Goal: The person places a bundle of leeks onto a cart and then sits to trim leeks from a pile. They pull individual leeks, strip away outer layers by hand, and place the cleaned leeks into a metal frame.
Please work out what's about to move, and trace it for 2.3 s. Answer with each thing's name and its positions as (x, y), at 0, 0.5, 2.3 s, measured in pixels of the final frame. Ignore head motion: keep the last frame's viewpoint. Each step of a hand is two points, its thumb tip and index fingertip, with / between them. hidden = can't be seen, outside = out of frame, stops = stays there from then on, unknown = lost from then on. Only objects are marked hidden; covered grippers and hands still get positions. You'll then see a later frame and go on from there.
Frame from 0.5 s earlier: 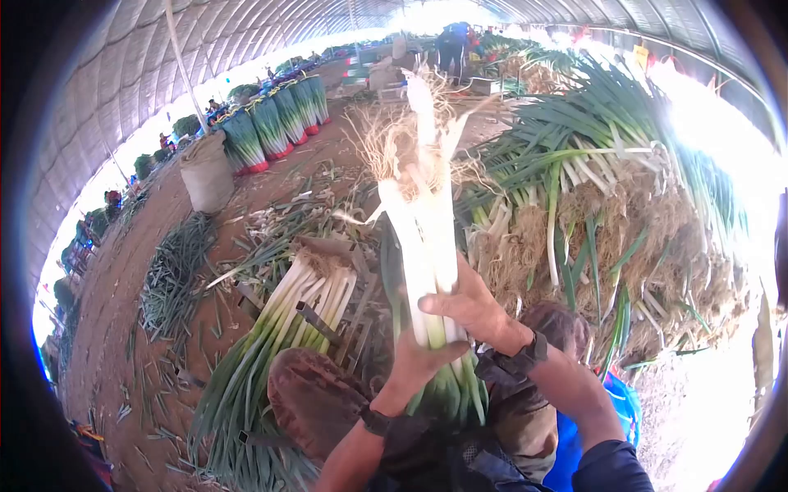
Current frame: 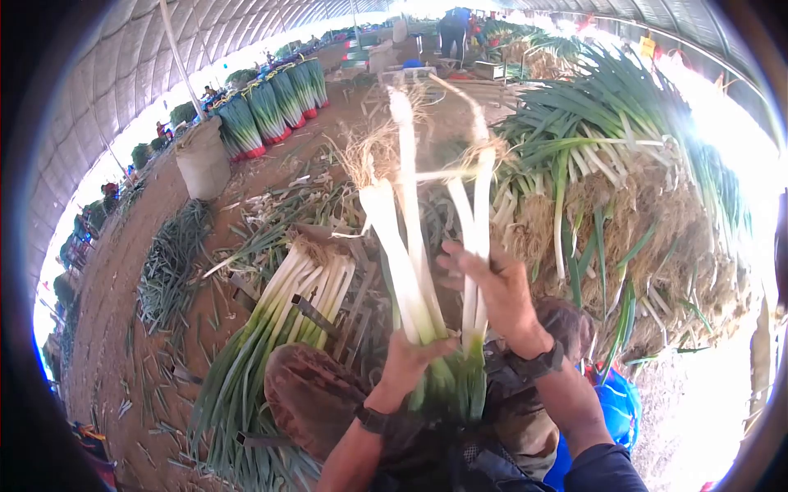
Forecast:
bunch of leeks with roots: (431, 261) (432, 265) (308, 204)
left hand: (452, 343)/(450, 331) (458, 354)/(460, 330) (341, 231)/(363, 200)
right hand: (466, 253)/(452, 248) (448, 241)/(435, 228) (305, 360)/(253, 171)

